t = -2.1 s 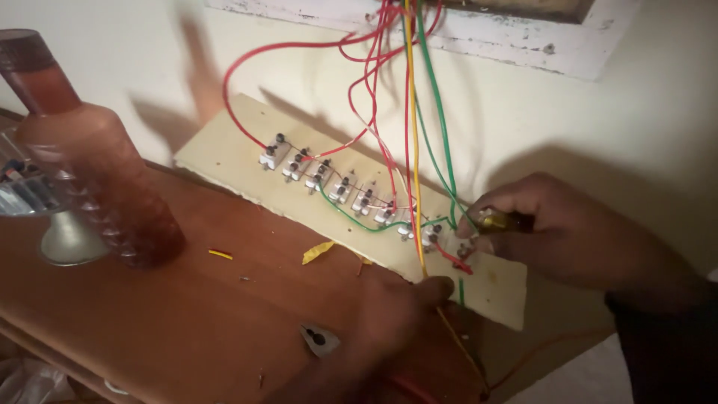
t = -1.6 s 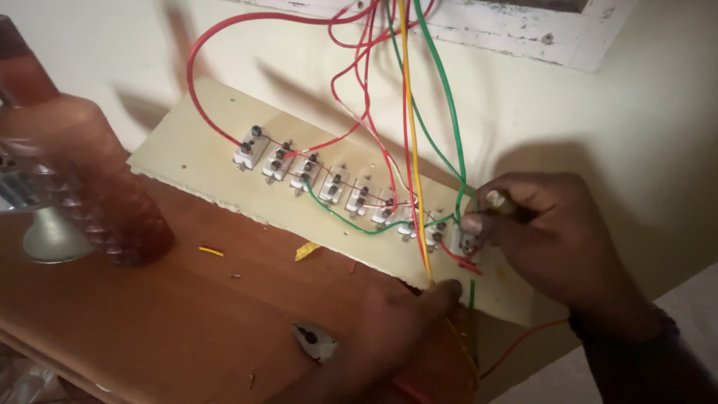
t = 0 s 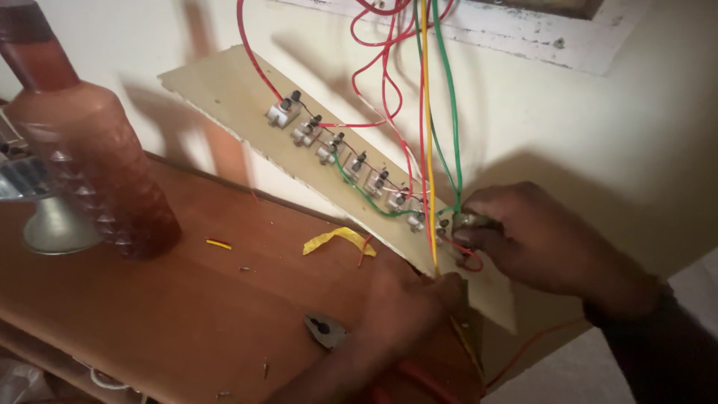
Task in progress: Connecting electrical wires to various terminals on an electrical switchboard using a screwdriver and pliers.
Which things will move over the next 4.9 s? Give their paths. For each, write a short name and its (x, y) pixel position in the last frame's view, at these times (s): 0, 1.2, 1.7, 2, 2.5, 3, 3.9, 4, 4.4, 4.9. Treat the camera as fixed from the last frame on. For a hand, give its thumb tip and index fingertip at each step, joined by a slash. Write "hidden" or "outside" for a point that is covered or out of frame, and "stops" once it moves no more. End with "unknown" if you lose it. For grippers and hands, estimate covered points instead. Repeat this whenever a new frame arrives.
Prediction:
cream switchboard panel with terminals: (350, 180) (367, 199) (366, 199) (367, 198) (371, 195) (370, 195) (365, 195) (362, 193) stops
yellow tester screwdriver: (471, 221) (510, 246) (511, 242) (506, 239) (569, 204) (542, 202) (531, 200) (524, 205) (521, 207) (514, 203)
thin dark green wire: (436, 146) (441, 160) (449, 161) (453, 157) (462, 143) stops
left hand: (456, 279)/(462, 256) (450, 290)/(451, 269) (444, 286)/(448, 281) (442, 285)/(442, 290) (446, 278)/(448, 281) (449, 282)/(446, 289) (445, 283)/(453, 278) (444, 282)/(450, 280) stops
right hand: (458, 240)/(465, 233) (493, 252)/(484, 239) (481, 251)/(483, 239) (491, 247)/(480, 238) (560, 216)/(566, 152) (545, 206)/(577, 153) (555, 183)/(543, 149) (552, 182)/(542, 151) (538, 186)/(529, 164) (541, 191)/(526, 151)

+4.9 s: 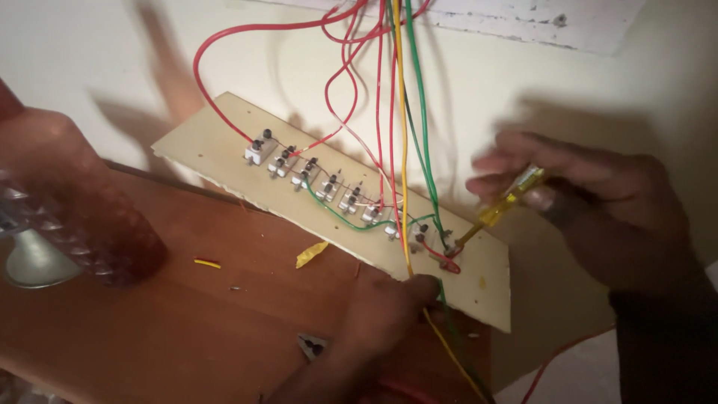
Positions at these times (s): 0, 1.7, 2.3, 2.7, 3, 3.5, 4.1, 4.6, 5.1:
cream switchboard panel with terminals: (339, 202) (269, 192) stops
yellow tester screwdriver: (501, 204) (379, 304) stops
red-handled pliers: (316, 349) (351, 384) (397, 344) (425, 319) (446, 301) (423, 344) (441, 297) (496, 255) (488, 241)
long red wire: (393, 135) (393, 135) (388, 104) (381, 108) (386, 99) (395, 92) (397, 96) (387, 70) (392, 79)
long yellow wire: (404, 140) (404, 140) (399, 90) (400, 95) (405, 90) (404, 99) (402, 89) (395, 72) (408, 75)
left hand: (432, 286)/(439, 281) (377, 267)/(386, 237) (432, 237)/(438, 229) (440, 243)/(447, 241) (436, 244)/(449, 241) (431, 238)/(444, 231) (418, 247)/(435, 236) (502, 219)/(537, 207) (516, 258)/(523, 237)
right hand: (527, 194)/(509, 150) (345, 399)/(336, 346) unknown

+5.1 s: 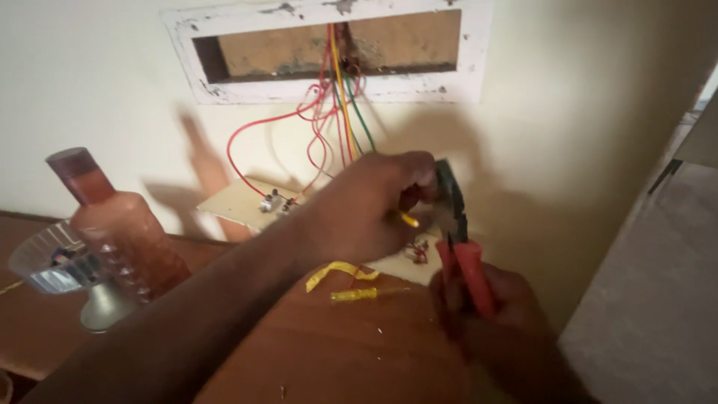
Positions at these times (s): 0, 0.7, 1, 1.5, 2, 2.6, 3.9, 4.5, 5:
red-handled pliers: (458, 245) (422, 314) (404, 348) outside outside outside (373, 390) (570, 221) (522, 208)
long red wire: (343, 132) (341, 133) (345, 124) (388, 159) (410, 172) (370, 155) (370, 146) (478, 149) (411, 139)
long yellow wire: (349, 129) (344, 140) (345, 126) (387, 163) (400, 176) (379, 155) (417, 129) stops
left hand: (430, 225)/(430, 210) (403, 228)/(405, 188) (361, 214)/(386, 190) (426, 236)/(427, 216) (467, 254)/(464, 243) (442, 255)/(450, 236) (406, 259)/(405, 244) (498, 152)/(500, 155) (533, 161)/(525, 162)

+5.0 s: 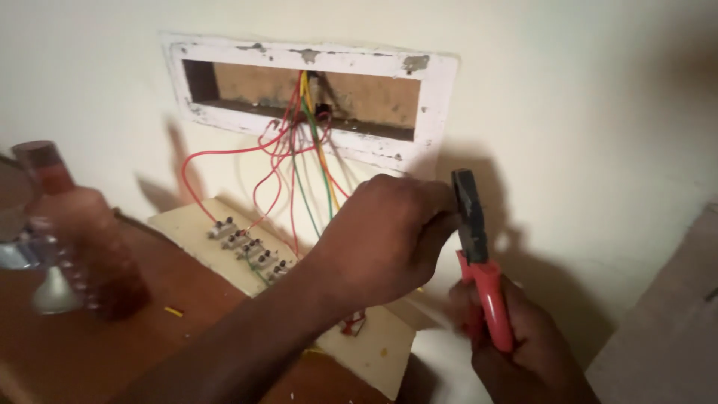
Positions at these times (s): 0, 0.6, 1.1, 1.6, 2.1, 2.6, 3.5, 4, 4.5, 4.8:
red-handled pliers: (479, 264) (586, 258) (369, 403) (328, 403) stops
long red wire: (333, 177) (346, 167) (279, 176) (305, 188) (361, 189) (358, 185) (355, 189) (316, 220) (308, 255) (308, 255)
left hand: (454, 225)/(447, 225) (448, 241)/(385, 230) (383, 279)/(354, 241) (397, 287)/(397, 258) (437, 296)/(436, 290) (420, 292)/(439, 289) (421, 290)/(442, 281) (389, 335)/(403, 313) outside/(164, 389) (245, 323)/(241, 304)
right hand: (489, 353)/(473, 316) (514, 321)/(524, 275) outside (445, 325)/(461, 294) (473, 297)/(464, 301) (511, 312)/(502, 327) (479, 287)/(481, 282) unknown

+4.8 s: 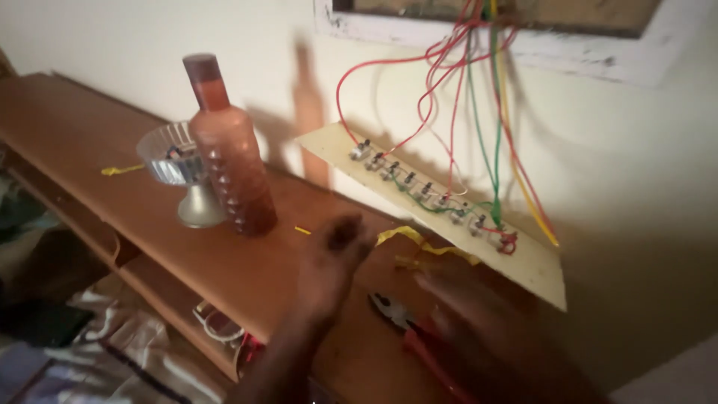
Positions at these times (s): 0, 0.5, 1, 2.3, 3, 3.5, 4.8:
cream switchboard panel with terminals: (435, 202) (421, 195) (396, 180) (370, 177) (355, 179) (367, 174) (379, 167)
yellow tester screwdriver: (415, 265) hidden hidden (446, 116) (424, 126) (419, 126) hidden
long red wire: (518, 163) (518, 163) (518, 163) (386, 82) (371, 86) (377, 84) (409, 86)
left hand: (367, 240)/(359, 223) (403, 200)/(408, 185) (402, 219)/(397, 185) (399, 227)/(392, 165) (391, 225)/(390, 160) (395, 221)/(395, 164) (401, 217)/(403, 174)
right hand: (426, 313)/(420, 295) (411, 273)/(408, 275) (623, 159)/(620, 155) (400, 140)/(410, 138) (387, 147)/(392, 147) (382, 148)/(397, 141) unknown

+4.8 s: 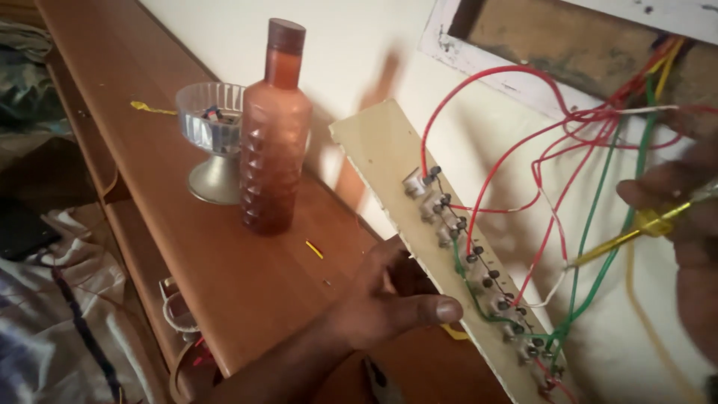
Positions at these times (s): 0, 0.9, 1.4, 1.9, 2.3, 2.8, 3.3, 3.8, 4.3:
cream switchboard panel with terminals: (462, 258) (483, 273) (480, 271) (483, 276) (485, 276) (476, 276) (467, 273) stops
yellow tester screwdriver: hidden (604, 231) (600, 220) (589, 224) (597, 222) (547, 238) (494, 229) (501, 236) (499, 234)
long red wire: (501, 160) (501, 160) (501, 160) (501, 160) (501, 160) (501, 160) (485, 149) (491, 160) (488, 160)
left hand: (452, 313)/(464, 256) (461, 310)/(469, 261) (456, 305)/(461, 261) (458, 308)/(466, 269) (459, 311)/(463, 267) (457, 316)/(465, 260) (453, 313)/(457, 273) stops

